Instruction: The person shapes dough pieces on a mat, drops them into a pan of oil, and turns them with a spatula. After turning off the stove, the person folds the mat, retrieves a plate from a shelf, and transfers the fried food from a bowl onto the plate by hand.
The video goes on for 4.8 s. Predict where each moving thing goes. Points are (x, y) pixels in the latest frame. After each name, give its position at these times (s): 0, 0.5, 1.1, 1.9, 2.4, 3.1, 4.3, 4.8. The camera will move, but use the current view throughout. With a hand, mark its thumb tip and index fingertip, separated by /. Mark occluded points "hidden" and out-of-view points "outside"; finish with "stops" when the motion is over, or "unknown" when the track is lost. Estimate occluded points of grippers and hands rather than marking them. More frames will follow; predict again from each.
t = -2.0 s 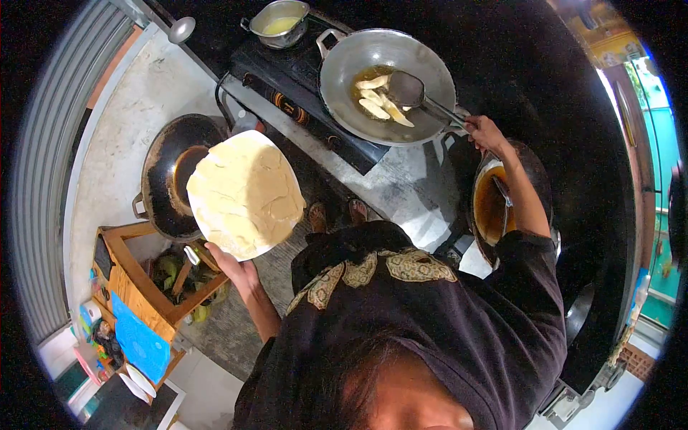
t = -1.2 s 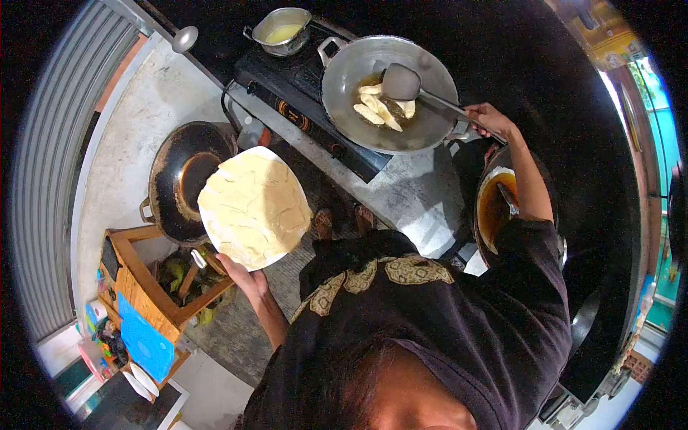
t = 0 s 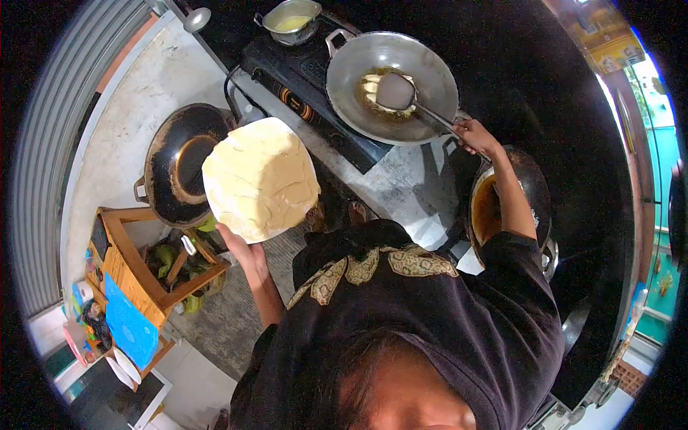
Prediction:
metal spatula: (425, 111) (449, 87) (429, 77) (426, 101) (455, 89) (418, 83) (419, 92) (431, 99)
right hand: (454, 128)/(453, 132) (472, 114)/(473, 110) (456, 104)/(457, 99) (454, 123)/(454, 116) (476, 118)/(478, 113) (443, 110)/(443, 106) (451, 122)/(452, 116) (453, 132)/(456, 128)

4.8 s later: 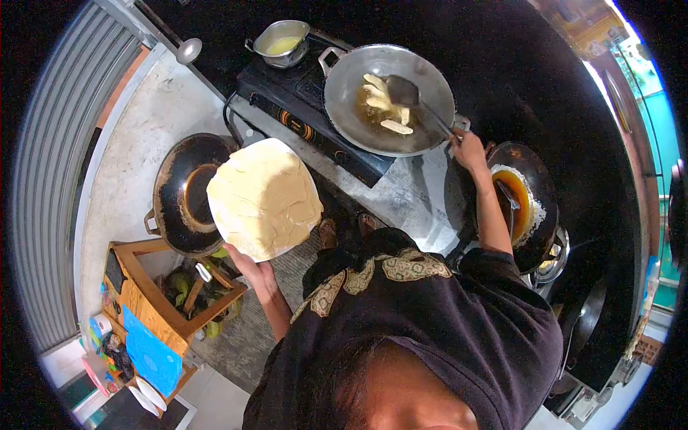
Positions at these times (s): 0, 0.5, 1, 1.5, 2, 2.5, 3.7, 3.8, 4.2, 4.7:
white plate of dough pieces: (264, 199) (265, 208) (266, 218) (278, 220) (282, 248) (264, 282) (184, 334) (177, 326) (162, 318) (148, 303)
metal spatula: (428, 111) (424, 95) (414, 115) (428, 94) (408, 95) (410, 114) (420, 119) stops
bunch of dough strips: (385, 103) (386, 104) (386, 117) stops
right hand: (452, 138)/(455, 133) (451, 118)/(452, 114) (457, 139)/(454, 132) (467, 120)/(464, 112) (438, 121)/(432, 107) (431, 153)/(427, 132) (222, 305)/(227, 302) (186, 310)/(193, 309) (149, 304)/(156, 307) (133, 288)/(143, 288)

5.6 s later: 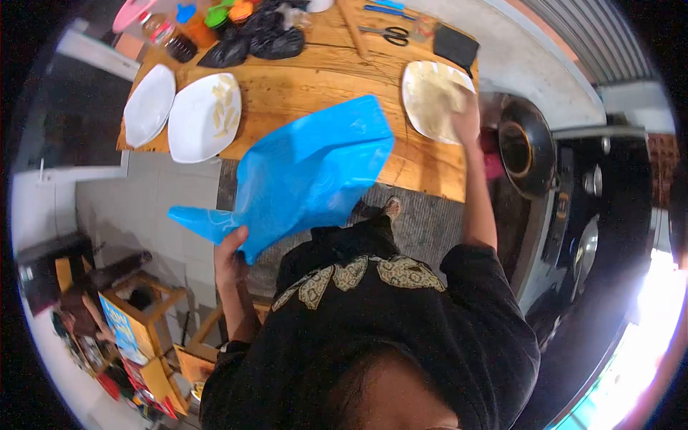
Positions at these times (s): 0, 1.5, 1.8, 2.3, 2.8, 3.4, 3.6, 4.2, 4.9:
blue silicone mat: (306, 174) (459, 362) (523, 357) (419, 314) (453, 385) (456, 324) (444, 320) (530, 335) (504, 328)
left hand: (239, 231)/(242, 210) (486, 337)/(487, 338) (549, 350)/(555, 349) (441, 277)/(440, 271) (498, 335)/(501, 327) (464, 301)/(466, 296) (469, 279)/(458, 282) (556, 327)/(557, 318) (496, 377)/(495, 363)
right hand: (444, 98)/(458, 85) (436, 399)/(446, 392) (510, 420)/(524, 422) (445, 348)/(446, 343) outside/(465, 412) (469, 357)/(463, 350) (475, 359)/(468, 353) (523, 403)/(526, 396) (492, 364)/(506, 358)

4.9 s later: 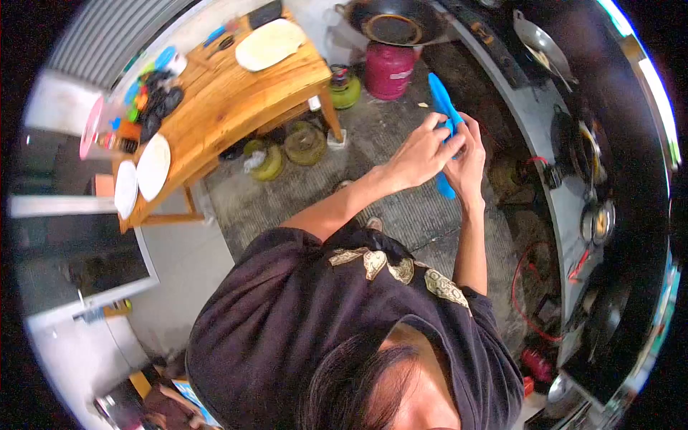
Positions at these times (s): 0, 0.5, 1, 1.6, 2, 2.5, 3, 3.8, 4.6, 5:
blue silicone mat: (444, 113) (251, 136) (157, 109) (159, 79) (174, 77) (175, 99) (168, 85) (133, 100) (174, 81) (183, 80)
left hand: (459, 144)/(450, 138) (251, 132)/(235, 108) (179, 112)/(161, 100) (176, 117)/(182, 96) (179, 123)/(198, 119) (182, 119)/(191, 115) (158, 109)/(167, 107) (105, 128)/(112, 131) (135, 106)/(144, 103) (144, 99)/(149, 96)
right hand: (441, 138)/(451, 117) (270, 115)/(271, 114) (139, 99)/(143, 97) (129, 60)/(138, 56) (143, 33)/(156, 32) (151, 39)/(161, 38) (153, 49)/(164, 47) (188, 22)/(192, 29) (165, 46)/(174, 52) (180, 41)/(187, 46)

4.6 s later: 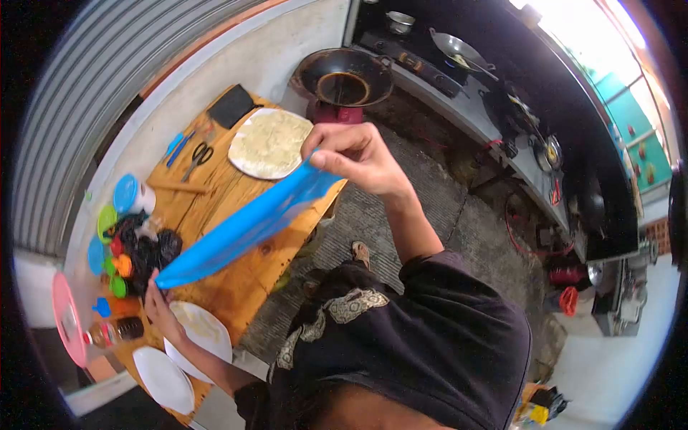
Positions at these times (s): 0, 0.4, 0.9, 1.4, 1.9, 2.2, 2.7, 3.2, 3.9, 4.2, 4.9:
blue silicone mat: (253, 224) (274, 219) (299, 215) (321, 213) (263, 261) (233, 258) (209, 247) (223, 245) (213, 245) (213, 268) (218, 272)
left hand: (150, 282)/(154, 271) (161, 266)/(162, 258) (262, 257)/(260, 251) (254, 264)/(262, 257) (219, 325)/(213, 318) (160, 318)/(158, 309) (137, 305)/(140, 298) (158, 310)/(151, 301) (155, 286)/(157, 286) (202, 255)/(205, 244) (201, 286)/(180, 278)
right hand: (314, 163)/(320, 174) (334, 154)/(334, 162) (302, 152)/(303, 162) (347, 132)/(334, 142) (340, 148)/(335, 149) (306, 140)/(301, 137) (291, 153)/(287, 150) (300, 150)/(292, 147) (234, 165)/(242, 152) (205, 255)/(192, 241) (210, 258)/(200, 263)

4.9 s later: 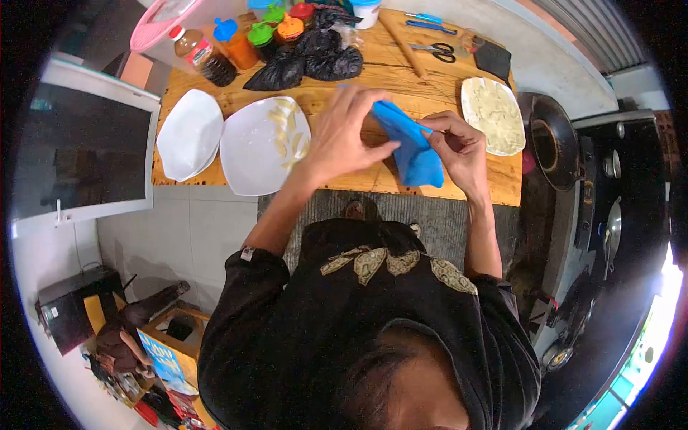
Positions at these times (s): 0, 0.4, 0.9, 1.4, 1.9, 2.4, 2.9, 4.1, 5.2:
metal spatula: hidden hidden hidden hidden (607, 261) (607, 261) (607, 261) (621, 258) (621, 259)
blue silicone mat: (411, 145) (413, 109) (389, 134) (397, 114) (425, 129) stops
left hand: (392, 135)/(385, 106) (370, 79)/(365, 69) (352, 171)/(355, 162) (387, 125)/(390, 102) (492, 221)/(497, 198) (558, 342)/(550, 346) (510, 262)/(509, 256) (536, 252)/(531, 250) (538, 255)/(531, 254)
right hand: (431, 134)/(421, 124) (476, 84)/(473, 79) (429, 166)/(425, 164) (418, 115)/(440, 102) (530, 228)/(514, 203) (516, 336)/(506, 324) (574, 331)/(572, 324) (617, 275)/(618, 275) (620, 281)/(620, 278)

